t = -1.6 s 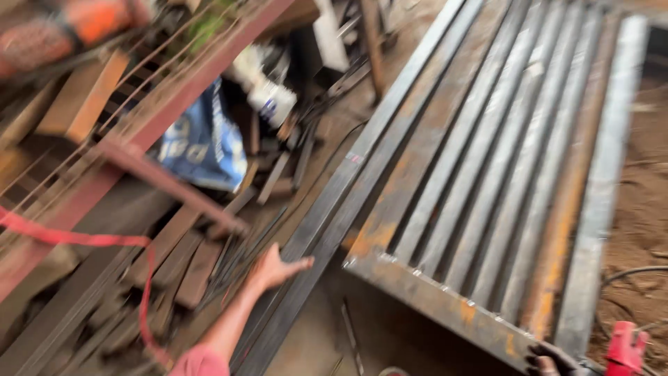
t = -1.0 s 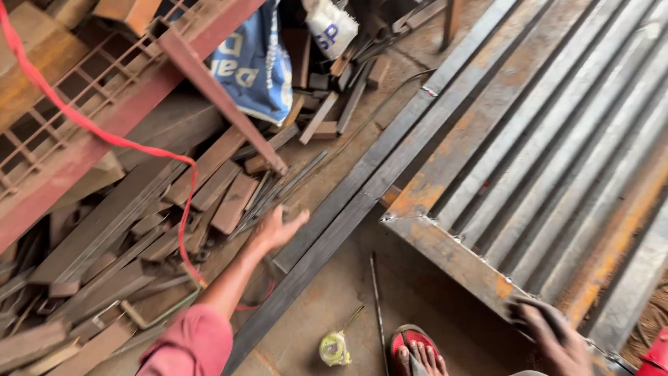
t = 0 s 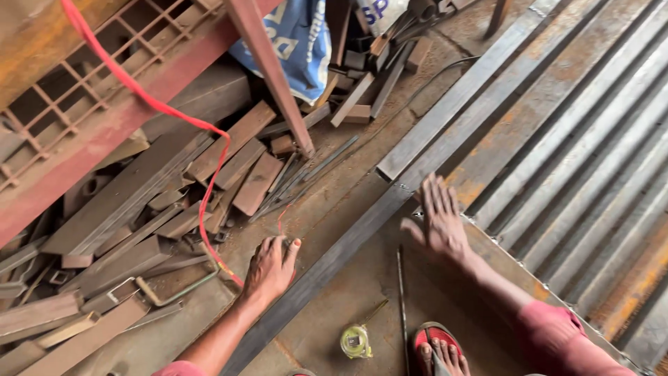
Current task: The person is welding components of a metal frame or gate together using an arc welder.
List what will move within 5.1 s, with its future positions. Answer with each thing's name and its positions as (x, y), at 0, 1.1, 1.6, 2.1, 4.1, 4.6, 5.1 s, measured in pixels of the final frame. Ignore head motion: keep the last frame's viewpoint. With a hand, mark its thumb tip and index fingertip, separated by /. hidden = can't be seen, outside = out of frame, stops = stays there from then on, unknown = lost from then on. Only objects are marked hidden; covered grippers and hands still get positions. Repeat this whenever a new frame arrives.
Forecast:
left hand: (296, 242)/(283, 238) (303, 211)/(298, 188) unknown
right hand: (400, 227)/(421, 183) (288, 280)/(267, 261) unknown

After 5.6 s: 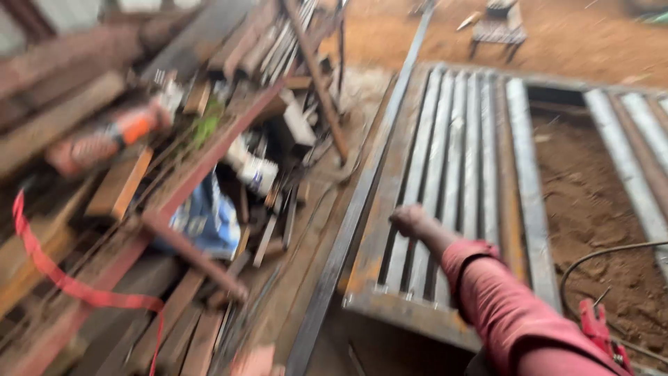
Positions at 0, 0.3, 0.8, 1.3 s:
right hand: (401, 228)/(395, 224) (403, 249)/(402, 243) outside (372, 250)/(374, 213)

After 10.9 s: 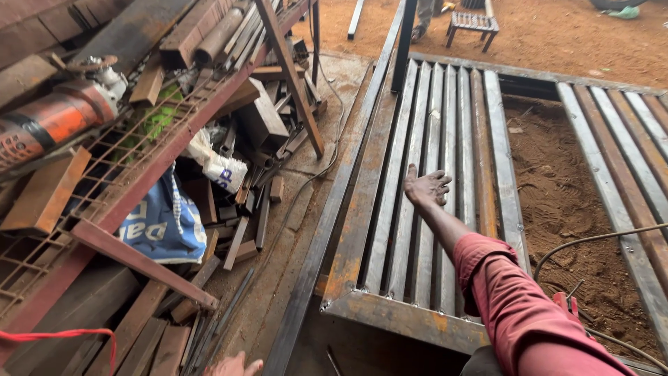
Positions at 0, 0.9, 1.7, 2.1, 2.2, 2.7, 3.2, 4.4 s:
long square steel tube: (405, 44) (405, 44) (365, 194) (342, 191) (341, 190) (345, 184) (339, 222) (329, 229)
left hand: (256, 360)/(238, 360) (256, 336)/(237, 332) (253, 356)/(236, 343) (250, 357)/(232, 343) (246, 358)/(227, 345) outside outside (324, 349)/(314, 342)
right hand: (411, 165)/(448, 171) (386, 201)/(374, 173) (355, 249)/(335, 241) (332, 282)/(300, 269) (326, 284)/(294, 269) (312, 296)/(290, 285) (328, 314)/(298, 300) (309, 313)/(290, 304)

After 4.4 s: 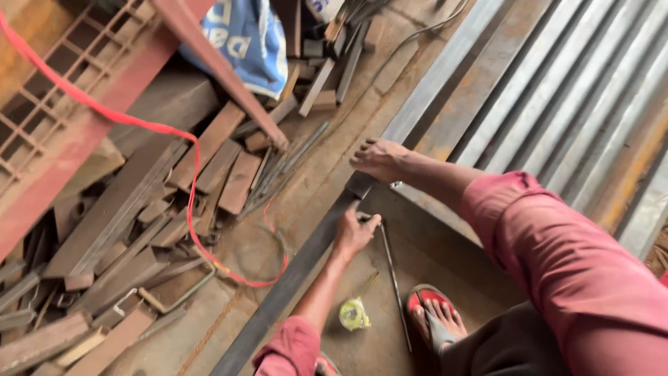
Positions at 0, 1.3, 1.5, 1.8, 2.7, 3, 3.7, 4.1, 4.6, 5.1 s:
long square steel tube: (430, 92) (447, 67) (449, 54) (446, 58) (391, 131) stops
short square steel tube: hidden (545, 34) (540, 38) (563, 76) (353, 216) (341, 275) (316, 283) (284, 324) (273, 317) (265, 323)
left hand: (379, 216)/(371, 205) (348, 186)/(351, 186) (347, 185)/(350, 187) (345, 188)/(347, 190) (387, 225)/(397, 215) (347, 277)/(351, 257) (311, 318)/(294, 286) (287, 346)/(271, 318) (278, 334)/(259, 308) (285, 331)/(256, 288)
right hand: (373, 178)/(357, 163) (488, 65)/(522, 84) (499, 72)/(511, 90) (550, 106)/(532, 113) (465, 283)/(445, 250) (452, 274)/(424, 236) (379, 246)/(355, 228) (373, 294)/(352, 281) (404, 254)/(390, 234) (370, 195)/(358, 177)

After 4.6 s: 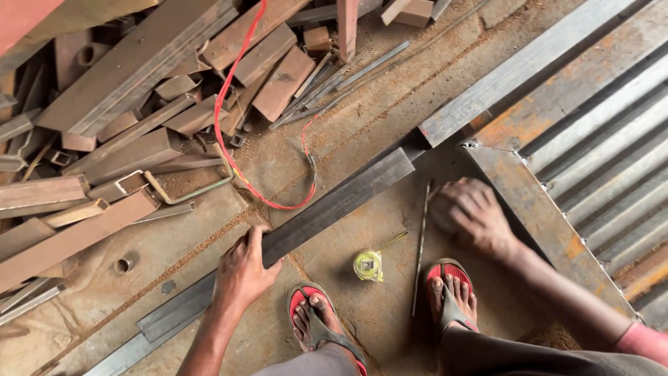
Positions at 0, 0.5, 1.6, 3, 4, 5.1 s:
long square steel tube: (522, 68) (522, 68) (483, 73) (478, 83) (495, 73) outside
short square steel tube: (280, 243) (273, 247) (272, 234) (311, 212) (329, 199) (407, 127)
left hand: (281, 261)/(267, 230) (290, 261)/(269, 209) (295, 241)/(274, 208) (246, 283)/(229, 259) (314, 231)/(289, 213) unknown
right hand: (441, 223)/(435, 198) (427, 147)/(419, 120) (465, 113)/(444, 67) (362, 176)/(358, 163) (473, 117)/(464, 86) outside

